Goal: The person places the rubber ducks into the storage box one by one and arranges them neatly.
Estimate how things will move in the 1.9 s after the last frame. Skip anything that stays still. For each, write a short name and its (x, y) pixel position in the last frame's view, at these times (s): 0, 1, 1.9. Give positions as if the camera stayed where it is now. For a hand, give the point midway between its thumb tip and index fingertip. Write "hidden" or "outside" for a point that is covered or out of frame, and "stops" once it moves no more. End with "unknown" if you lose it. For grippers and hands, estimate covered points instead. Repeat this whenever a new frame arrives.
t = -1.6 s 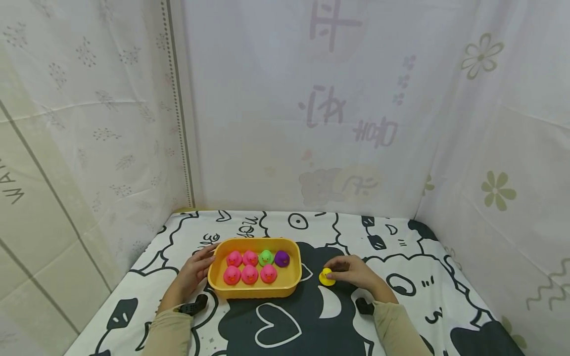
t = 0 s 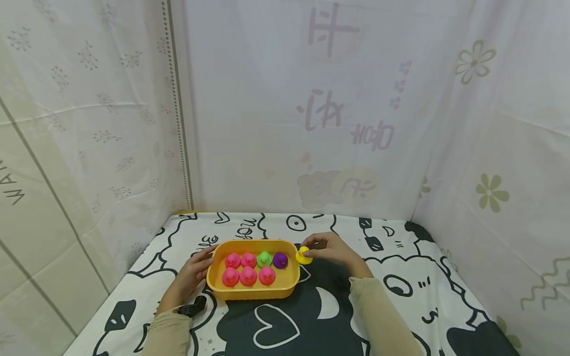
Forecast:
yellow rubber duck: (305, 256) (283, 271) (282, 276)
right hand: (296, 253) (273, 270) (273, 276)

